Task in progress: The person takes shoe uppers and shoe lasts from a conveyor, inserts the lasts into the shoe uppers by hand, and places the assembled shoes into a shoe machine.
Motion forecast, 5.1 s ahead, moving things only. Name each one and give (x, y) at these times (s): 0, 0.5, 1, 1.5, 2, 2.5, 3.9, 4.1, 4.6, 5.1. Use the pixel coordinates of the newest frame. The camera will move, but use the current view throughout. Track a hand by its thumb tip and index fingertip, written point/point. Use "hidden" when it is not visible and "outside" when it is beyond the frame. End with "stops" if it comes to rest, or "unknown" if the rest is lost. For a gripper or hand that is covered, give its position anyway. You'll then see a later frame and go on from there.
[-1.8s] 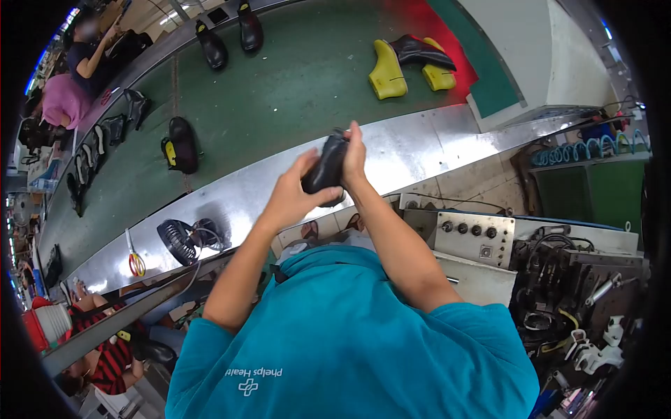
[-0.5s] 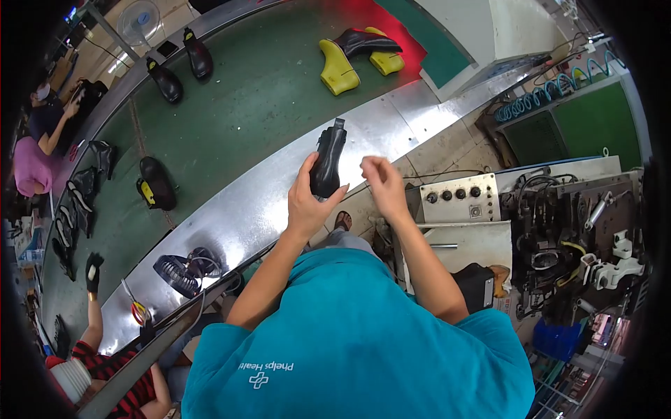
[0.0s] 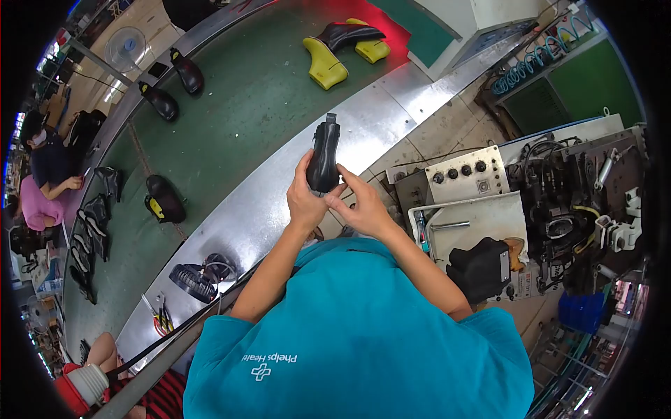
black ankle boot on a yellow last: (324, 156) (326, 163) (324, 162) (318, 161) (287, 166) (210, 147) (207, 154) stops
yellow shoe last: (324, 65) (324, 65) (324, 65) (324, 65) (324, 65) (324, 65) (278, 127) (293, 127) (316, 127) (332, 155)
left hand: (344, 185)/(310, 152) (344, 189)/(311, 159) (338, 190)/(309, 160) (332, 188)/(309, 171) (298, 172)/(285, 165) (216, 152)/(212, 158) (243, 95)/(252, 98) (249, 87)/(254, 85) (286, 85)/(288, 81) (314, 146)/(305, 144)
right hand: (329, 198)/(341, 160) (324, 199)/(336, 176) (320, 198)/(336, 168) (317, 174)/(332, 156) (314, 157)/(304, 161) (325, 141)/(331, 138) (330, 173)/(319, 148) (325, 175)/(340, 136) (342, 183)/(355, 152) (359, 199)/(358, 173)

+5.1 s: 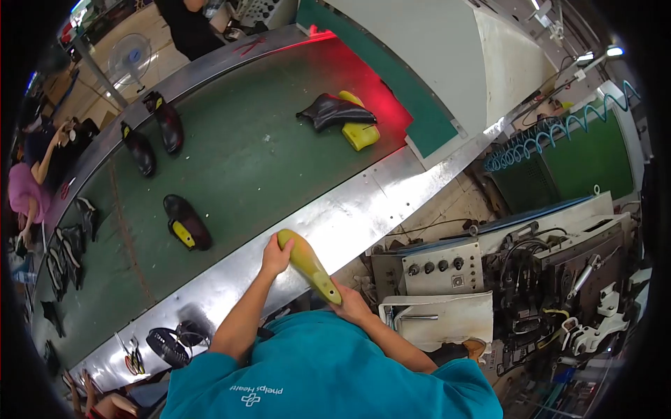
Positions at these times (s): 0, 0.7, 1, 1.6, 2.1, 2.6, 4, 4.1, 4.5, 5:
yellow shoe last: (309, 266) (308, 261) (308, 261) (308, 261) (308, 261) (318, 275) (292, 264) (284, 263) (317, 298) (367, 336)
black leather shoe upper: (334, 112) (330, 111) (353, 174) (340, 314) (331, 301) (307, 268) (304, 272) (300, 272) (330, 293) (372, 322)
left hand: (293, 241)/(285, 235) (284, 238)/(263, 227) (353, 182)/(341, 132) (312, 288)/(316, 281) (315, 279)/(315, 277) (301, 244)/(297, 242) (273, 237)/(277, 240) (275, 243)/(278, 243) (306, 239)/(314, 241) (371, 278)/(373, 279)
right hand: (332, 302)/(333, 276) (363, 121)/(366, 116) (352, 161)/(352, 153) (388, 320)/(370, 311) (358, 312)/(348, 306) (338, 278)/(326, 273) (354, 294)/(334, 291) (353, 303)/(334, 300) (330, 356)/(373, 335) (366, 375)/(410, 361)

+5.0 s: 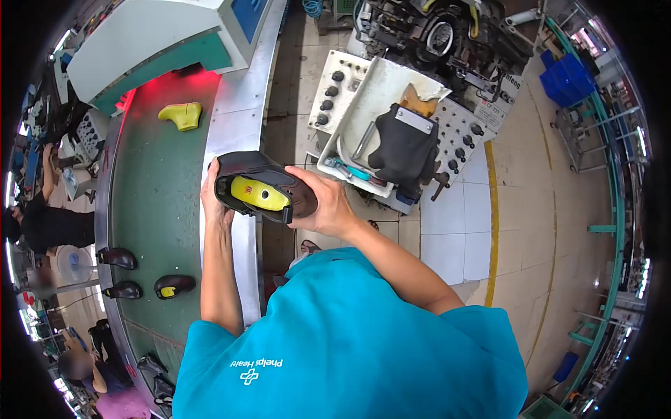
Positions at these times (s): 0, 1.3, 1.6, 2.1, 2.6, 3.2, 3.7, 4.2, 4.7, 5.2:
yellow shoe last: (259, 194) (460, 214) (439, 175) (451, 76) (452, 60) (442, 68) (439, 73) (436, 75) stops
black leather shoe upper: (276, 183) (444, 148) (434, 126) (450, 48) (447, 41) (443, 45) (441, 49) stops
left hand: (214, 161)/(228, 160) (461, 103)/(442, 100) (458, 85)/(444, 83) (440, 22)/(448, 46) (440, 17)/(440, 34) (435, 24)/(435, 44) (421, 35)/(427, 44) (420, 38)/(428, 46) (435, 29)/(437, 44) (430, 31)/(434, 47)
right hand: (291, 221)/(290, 167) (455, 124)/(452, 133) (448, 117)/(438, 115) (466, 44)/(451, 50) (462, 38)/(449, 43) (459, 47)/(446, 54) (459, 59)/(448, 60) (459, 61)/(448, 62) (462, 51)/(443, 55) (461, 55)/(443, 58)

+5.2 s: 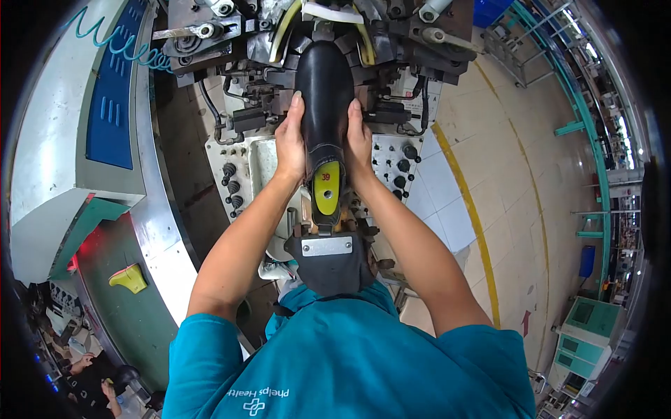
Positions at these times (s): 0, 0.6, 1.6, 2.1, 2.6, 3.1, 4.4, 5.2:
yellow shoe last: (327, 188) (328, 190) (327, 171) (327, 160) (326, 158) (326, 155) (325, 172) (361, 139)
black leather shoe upper: (325, 113) (327, 112) (321, 128) (322, 117) (323, 113) (322, 109) (324, 128) (335, 143)
left hand: (296, 97)/(314, 104) (289, 92)/(317, 106) (264, 291)/(272, 296) (269, 320)/(272, 325) (270, 333)/(272, 337) (273, 331)/(276, 338) (282, 322)/(281, 321) (275, 338)/(272, 333)
right hand: (359, 102)/(335, 108) (361, 98)/(329, 109) (344, 144)/(322, 143) (345, 143)/(321, 141) (343, 144)/(315, 142) (343, 140)/(317, 139) (342, 149)/(321, 147) (364, 167)/(340, 156)

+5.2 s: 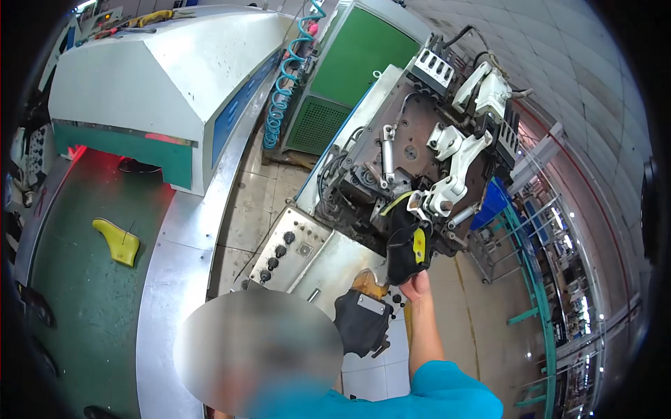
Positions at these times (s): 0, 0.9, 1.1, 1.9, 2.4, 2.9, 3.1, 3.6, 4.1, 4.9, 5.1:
yellow shoe last: (419, 246) hidden hidden hidden hidden hidden hidden (86, 400) (97, 411) stops
black leather shoe upper: (406, 244) (148, 328) (144, 324) (134, 301) (134, 333) (138, 369) (137, 377) (91, 395) (96, 399) stops
yellow shoe last: (117, 242) (117, 242) (117, 242) (117, 242) (117, 242) (117, 242) (117, 242) (117, 242) (117, 242) (124, 308) (108, 332)
left hand: (252, 381)/(246, 377) (167, 361)/(137, 335) (160, 353)/(129, 326) (146, 327)/(122, 304) (131, 349)/(108, 334) (128, 365)/(128, 365) (128, 375)/(128, 373) (94, 398)/(91, 406) (161, 402)/(146, 408) (103, 347)/(108, 346) (57, 328)/(65, 325)
right hand: (415, 260)/(403, 252) (169, 329)/(168, 360) (171, 351)/(180, 336) (149, 326)/(141, 302) (153, 369)/(137, 328) (130, 347)/(134, 348) (126, 355)/(133, 354) (208, 354)/(212, 350) (153, 310)/(151, 284) (133, 309)/(130, 315) (129, 343)/(114, 323)

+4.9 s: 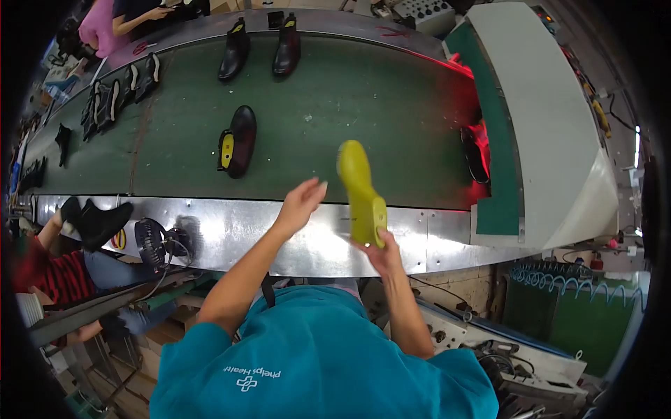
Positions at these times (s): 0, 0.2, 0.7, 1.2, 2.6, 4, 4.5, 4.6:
yellow shoe last: (362, 194) (346, 203) (353, 261) (337, 254) (343, 243) (343, 243) (337, 285) (340, 283)
black leather shoe upper: (475, 152) (475, 152) (475, 152) (475, 152) (357, 271) (329, 264) (329, 238) (329, 237)
left hand: (322, 188)/(319, 183) (340, 147)/(341, 152) (359, 230)/(363, 222) (340, 225)/(332, 217) (353, 213)/(367, 221) (353, 255)/(349, 253) (349, 222)/(339, 220) (348, 214)/(340, 211)
right hand: (379, 230)/(366, 217) (372, 282)/(371, 230) (336, 293)/(354, 287) (355, 296)/(362, 281) (428, 271)/(405, 262) (358, 295)/(351, 289) (349, 273)/(345, 266) (352, 275)/(348, 270)

